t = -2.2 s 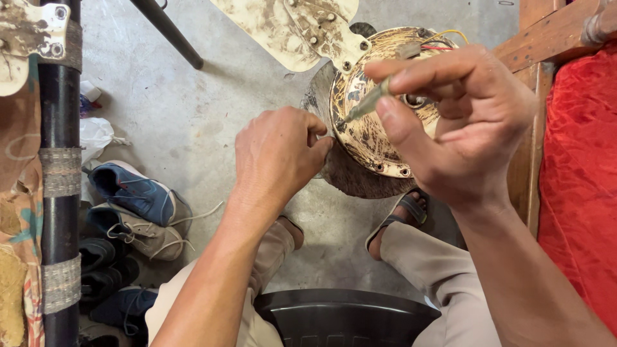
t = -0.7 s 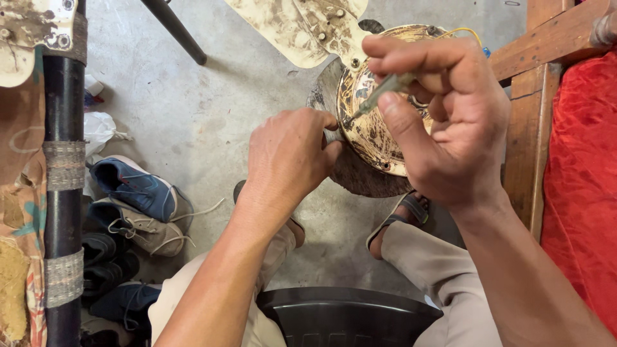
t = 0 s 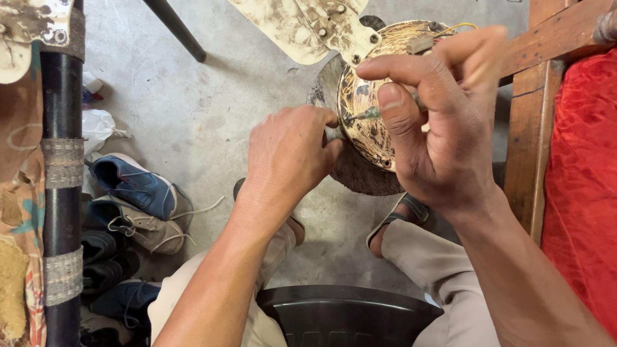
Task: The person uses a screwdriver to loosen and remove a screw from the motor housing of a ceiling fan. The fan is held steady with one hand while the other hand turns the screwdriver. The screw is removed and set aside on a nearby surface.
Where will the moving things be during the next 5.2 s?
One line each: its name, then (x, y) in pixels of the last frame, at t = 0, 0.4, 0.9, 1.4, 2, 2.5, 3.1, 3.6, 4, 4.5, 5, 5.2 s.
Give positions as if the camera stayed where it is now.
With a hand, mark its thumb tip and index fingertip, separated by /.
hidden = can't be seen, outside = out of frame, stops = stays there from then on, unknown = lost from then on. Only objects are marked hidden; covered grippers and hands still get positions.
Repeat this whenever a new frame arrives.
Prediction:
translucent green tester screwdriver: (380, 111) (389, 89) (380, 86) (380, 93) (377, 93) (381, 87) (378, 92) (382, 90) (383, 88) (384, 96) (378, 104) (392, 104)
right hand: (370, 98)/(370, 73) (377, 95)/(409, 56) (392, 85)/(422, 56) (385, 95)/(423, 73) (387, 90)/(418, 77) (394, 76)/(427, 72) (385, 97)/(424, 72) (394, 89)/(426, 71) (388, 78)/(429, 66) (391, 88)/(438, 78) (389, 89)/(429, 76) (415, 103)/(431, 81)

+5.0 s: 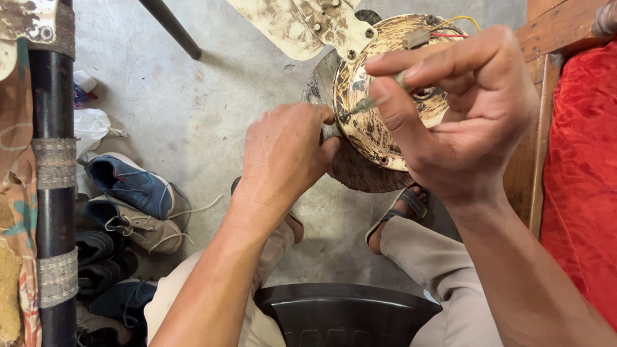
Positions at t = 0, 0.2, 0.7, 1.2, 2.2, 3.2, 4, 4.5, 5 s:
translucent green tester screwdriver: (374, 99) (389, 99) (376, 89) (376, 89) (378, 91) (387, 106) (376, 85) (375, 84) (375, 90)
right hand: (386, 83)/(427, 69) (412, 98)/(429, 75) (368, 110)/(413, 76) (394, 79)/(415, 62) (367, 94)/(411, 78) (408, 118)/(411, 92) (356, 90)/(410, 52) (373, 86)/(406, 66) (371, 92)/(416, 72)

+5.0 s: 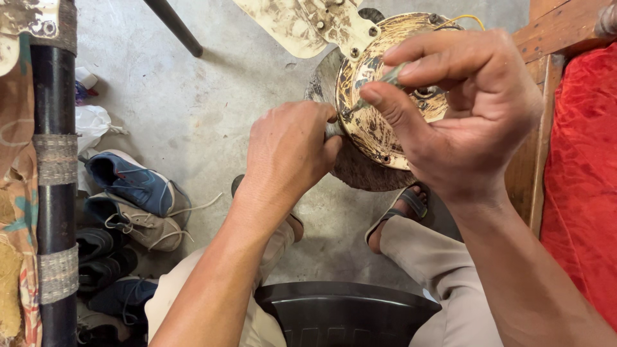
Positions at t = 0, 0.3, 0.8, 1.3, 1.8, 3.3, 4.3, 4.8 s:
right hand: (376, 88)/(421, 69) (389, 89)/(432, 78) (373, 86)/(425, 58) (380, 80)/(434, 63) (381, 91)/(426, 69) (392, 93)/(423, 76) (375, 86)/(417, 75) (380, 88)/(430, 76)

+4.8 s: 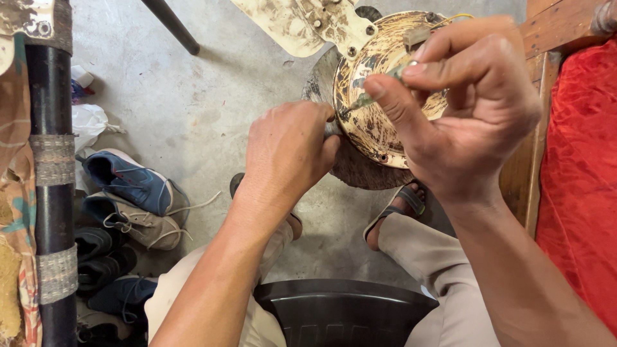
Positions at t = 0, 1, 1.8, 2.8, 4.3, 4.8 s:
right hand: (376, 87)/(426, 75) (384, 88)/(418, 68) (388, 70)/(421, 55) (390, 71)/(438, 61) (382, 72)/(426, 67) (376, 88)/(428, 67)

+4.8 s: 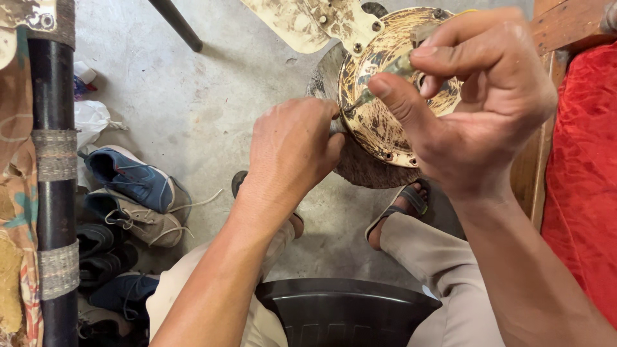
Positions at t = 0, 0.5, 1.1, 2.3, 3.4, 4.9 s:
right hand: (381, 86)/(433, 64) (379, 89)/(421, 67) (378, 81)/(417, 62) (393, 70)/(425, 62) (397, 72)/(441, 61) (385, 84)/(422, 63)

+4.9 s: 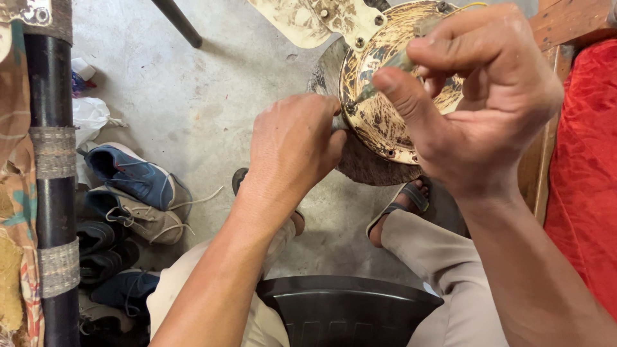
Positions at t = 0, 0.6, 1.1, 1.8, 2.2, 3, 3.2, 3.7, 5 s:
translucent green tester screwdriver: (385, 76) (385, 78) (391, 73) (381, 69) (384, 70) (379, 71) (384, 76) (365, 80) (381, 67)
left hand: (339, 134)/(334, 122) (337, 134)/(334, 122) (340, 134)/(338, 120) (370, 90)/(375, 50) (386, 94)/(364, 69) (376, 98)/(360, 75) (376, 94)/(361, 81) (371, 100)/(356, 80) (332, 110)/(332, 88)
right hand: (386, 80)/(423, 58) (392, 65)/(421, 49) (382, 96)/(422, 59) (393, 64)/(414, 44) (372, 84)/(414, 62) (397, 74)/(416, 53) (367, 84)/(411, 52) (383, 72)/(380, 62) (402, 61)/(418, 32)

